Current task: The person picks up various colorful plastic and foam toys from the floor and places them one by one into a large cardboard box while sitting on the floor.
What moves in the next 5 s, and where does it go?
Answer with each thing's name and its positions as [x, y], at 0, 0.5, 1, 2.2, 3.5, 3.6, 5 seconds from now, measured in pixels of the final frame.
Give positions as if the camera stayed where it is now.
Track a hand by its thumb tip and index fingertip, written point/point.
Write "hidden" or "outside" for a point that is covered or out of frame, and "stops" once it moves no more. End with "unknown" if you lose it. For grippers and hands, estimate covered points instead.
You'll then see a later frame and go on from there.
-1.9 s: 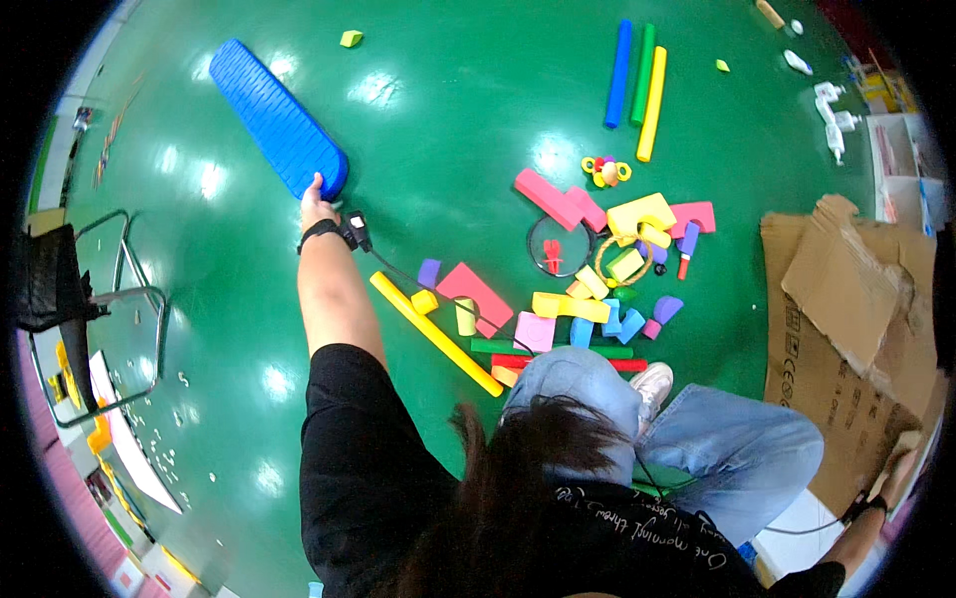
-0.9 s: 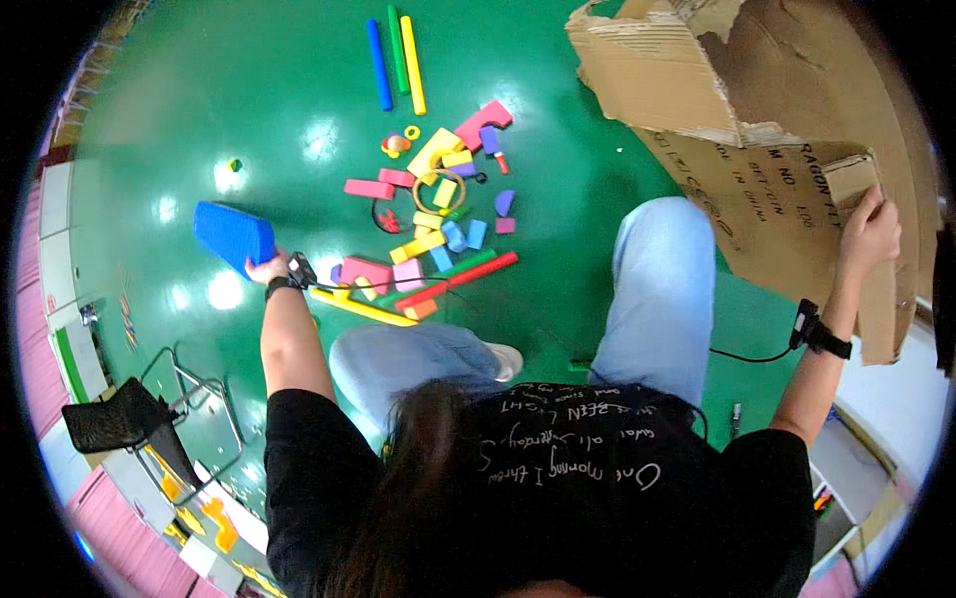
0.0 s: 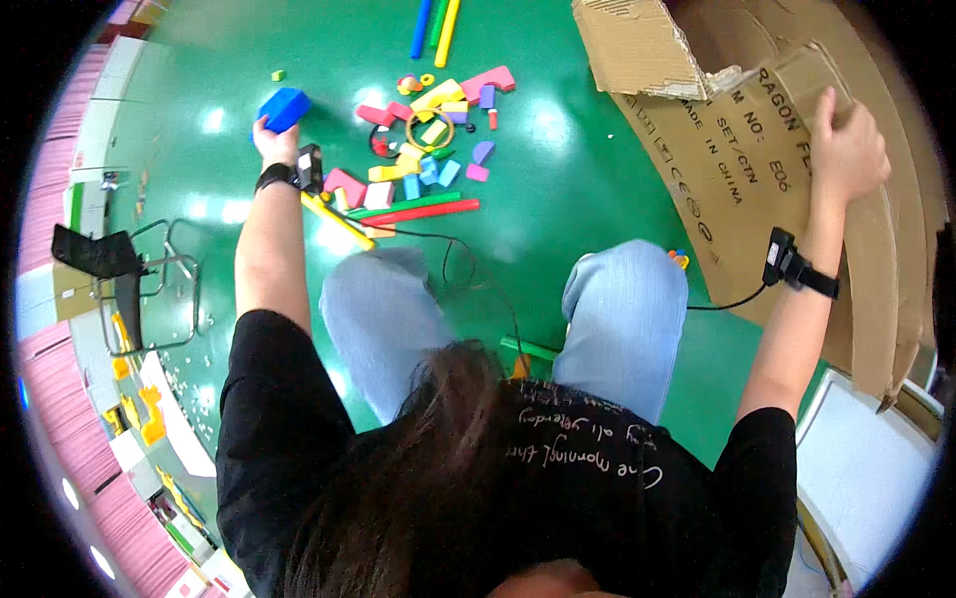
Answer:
long blue plastic board: [284, 108] [299, 53] [473, 43] [615, 108] [909, 167] [908, 159] hidden
large cardboard box: [769, 164] [793, 165] [779, 138] stops
left hand: [241, 122]/[244, 117] [265, 84]/[266, 79] [395, 43]/[409, 38] [601, 88]/[628, 94] [596, 118]/[606, 119] [595, 120]/[605, 120] [491, 203]/[491, 209]
right hand: [823, 81]/[842, 99] [764, 61]/[786, 36] [615, 161]/[592, 115] [621, 112]/[643, 68] unknown

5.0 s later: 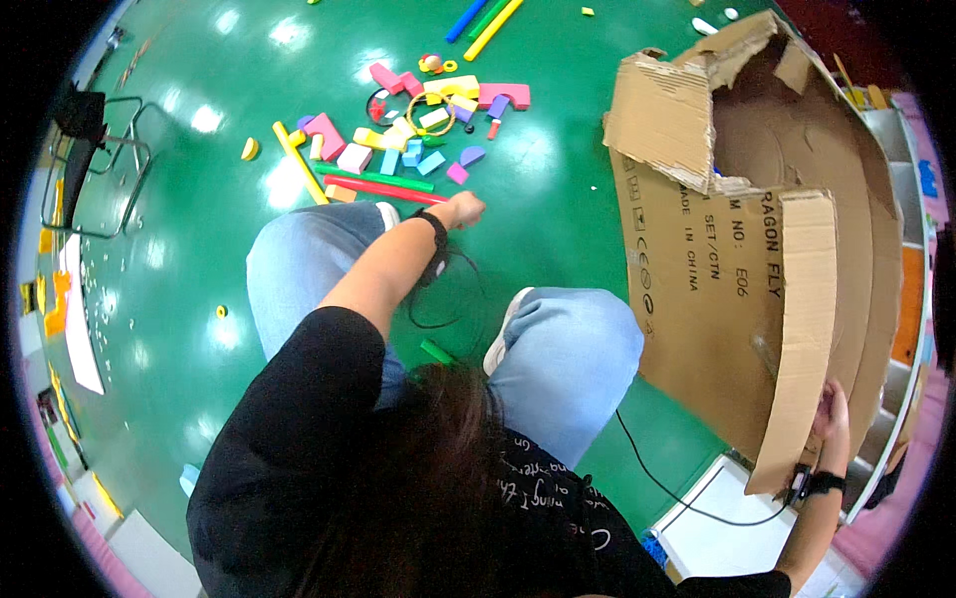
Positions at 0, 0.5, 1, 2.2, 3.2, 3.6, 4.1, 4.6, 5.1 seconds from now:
large cardboard box: [754, 247] [754, 247] [741, 232] [755, 236] [760, 249] [764, 255] [781, 254] [760, 246] [715, 209]
light pink square foam block: [354, 157] [354, 157] [354, 157] [352, 123] [481, 75] [573, 26] [748, 88] hidden hidden
left hand: [483, 210]/[480, 215] [457, 136]/[458, 140] [353, 180]/[334, 181] [399, 153]/[390, 151] [506, 59]/[505, 57] [544, 14]/[543, 16] [744, 73]/[717, 49] [550, 35]/[550, 39] [404, 133]/[408, 130]
right hand: [831, 376]/[821, 380] [867, 375]/[866, 349] [822, 353]/[846, 359] [830, 366]/[845, 367] [784, 331]/[797, 343] [790, 342]/[801, 361] [774, 323]/[792, 336] [785, 353]/[807, 365] [814, 419]/[822, 435]

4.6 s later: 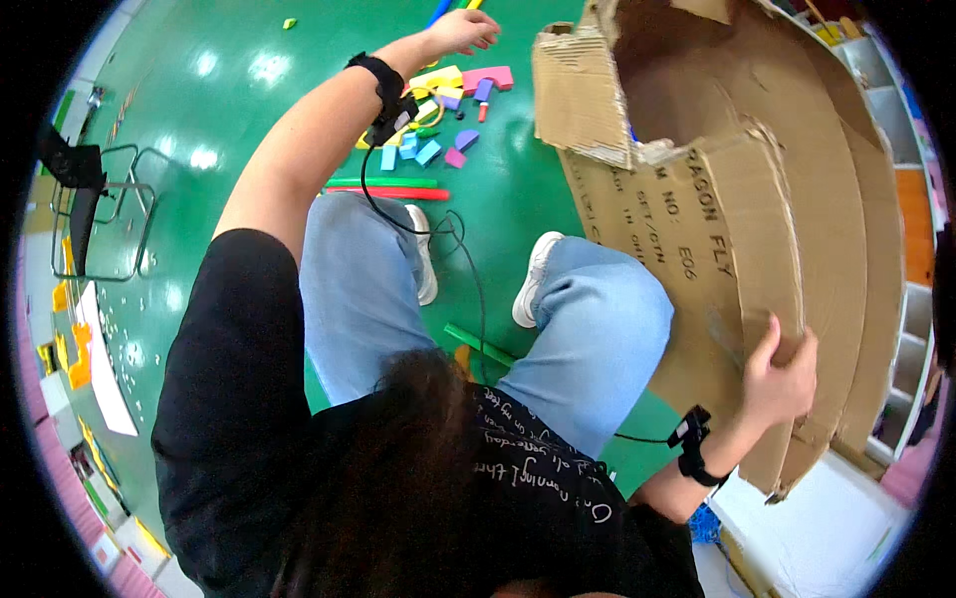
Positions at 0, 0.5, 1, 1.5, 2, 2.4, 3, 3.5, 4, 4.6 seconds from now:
large cardboard box: [732, 209] [711, 205] [708, 211] [713, 216] [722, 201] [739, 208] [742, 205] [722, 197] [728, 208] [714, 206]
yellow and blue foam blocks: [377, 157] [377, 157] [391, 146] [392, 150] [385, 49] [553, 53] [651, 102] [657, 117] hidden hidden
left hand: [495, 30]/[498, 33] [384, 146]/[388, 143] [408, 177]/[398, 141] [396, 173]/[392, 147] [397, 66]/[378, 45] [528, 76]/[549, 37] [647, 97]/[664, 72] [660, 105]/[660, 70] [550, 110]/[553, 104] [421, 198]/[427, 184]
right hand: [777, 317]/[803, 328] [819, 382]/[830, 399] [823, 387]/[820, 406] [824, 403]/[832, 409] [805, 346]/[816, 365] [784, 290]/[800, 307] [769, 304]/[785, 317] [779, 322]/[796, 337] [803, 333]/[812, 349] [830, 386]/[831, 387]

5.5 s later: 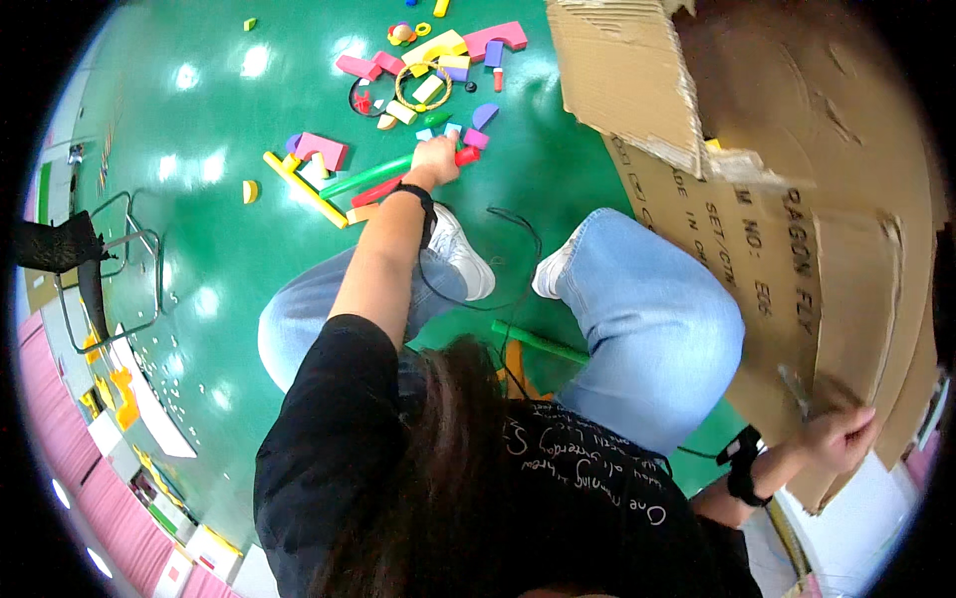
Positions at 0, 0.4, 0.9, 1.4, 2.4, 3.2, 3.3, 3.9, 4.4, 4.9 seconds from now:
large cardboard box: [777, 202] [801, 236] [838, 284] [847, 268] [808, 210] [790, 200] [787, 196] [779, 194] [775, 188] [796, 197]
red and green foam rods: [400, 173] [525, 82] hidden [729, 53] [707, 121] hidden hidden hidden hidden hidden
light blue foam blocks: [439, 133] [439, 133] [439, 133] [439, 133] [439, 133] [439, 133] [439, 133] [442, 137] [441, 146] [586, 80]
left hand: [451, 163]/[451, 143] [515, 100]/[526, 57] unknown
right hand: [872, 410]/[866, 406] [855, 345]/[847, 354] [852, 331]/[850, 343] [845, 352]/[844, 359] [853, 378]/[850, 378] [862, 395]/[856, 394] [862, 400]/[856, 400] [868, 431]/[874, 429] [870, 431]/[874, 427] [861, 383]/[849, 387]

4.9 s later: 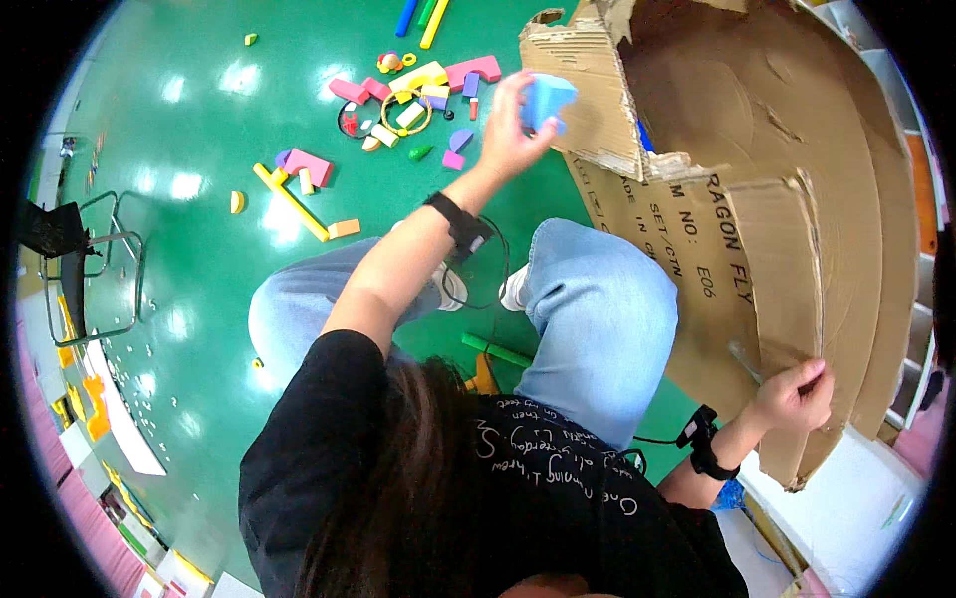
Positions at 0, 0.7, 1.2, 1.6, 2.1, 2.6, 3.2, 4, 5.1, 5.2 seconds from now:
large cardboard box: [739, 194] [748, 207] [732, 205] [726, 201] [720, 208] [714, 213] [756, 211] [741, 207] [737, 193] [740, 193]
light blue foam blocks: [545, 102] [667, 101] [674, 94] hidden hidden hidden hidden hidden hidden hidden
purple and pink small foam blocks: [457, 148] [457, 148] [457, 148] [457, 148] [462, 147] [464, 159] [540, 92] hidden hidden hidden
left hand: [551, 123]/[531, 80] [666, 135]/[676, 81] [656, 119]/[677, 97] [524, 114]/[529, 102] [473, 176]/[457, 137] [463, 172]/[458, 149] [540, 94]/[526, 57] [635, 128]/[644, 114] [362, 235]/[353, 224] [361, 228]/[351, 220]
right hand: [824, 357]/[812, 365] [813, 344]/[807, 348] [820, 354]/[815, 358] [825, 383]/[824, 386] [846, 420]/[850, 415] [846, 419]/[839, 413] [828, 356]/[821, 360] [822, 347]/[818, 351] [866, 396]/[864, 392] [865, 399]/[863, 395]

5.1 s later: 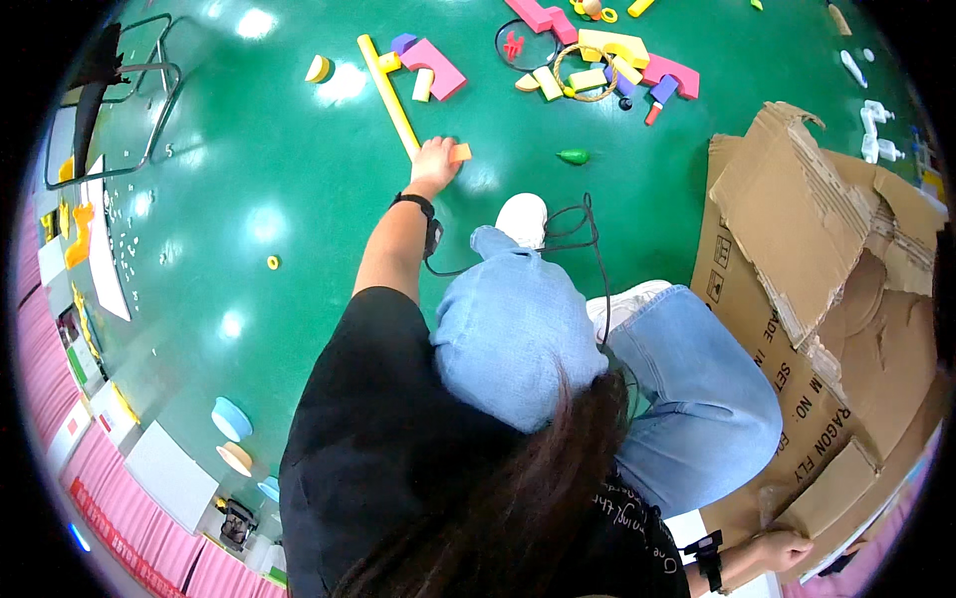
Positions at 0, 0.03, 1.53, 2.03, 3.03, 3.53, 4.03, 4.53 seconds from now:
large cardboard box: [819, 329] [820, 330] [807, 335] [804, 328] [831, 390] [840, 412] [835, 381] [815, 327]
orange foam block: [456, 152] [461, 149] [470, 82] [471, 75] [872, 350] [874, 268] hidden hidden
large pink notched foam block: [435, 67] [435, 67] [440, 58] [444, 53] [858, 318] [848, 261] [822, 259] hidden
left hand: [456, 157]/[450, 139] [460, 150]/[451, 135] [462, 101]/[456, 72] [458, 90]/[456, 65] [818, 287]/[862, 278] [842, 263]/[865, 208] [825, 213]/[823, 207] [570, 80]/[564, 71]
right hand: [811, 543]/[810, 537] [809, 545]/[808, 539] [801, 558]/[792, 551] [799, 559]/[795, 550] [819, 490]/[810, 490] [815, 488]/[811, 487] [813, 510]/[810, 506] [798, 545]/[798, 540]

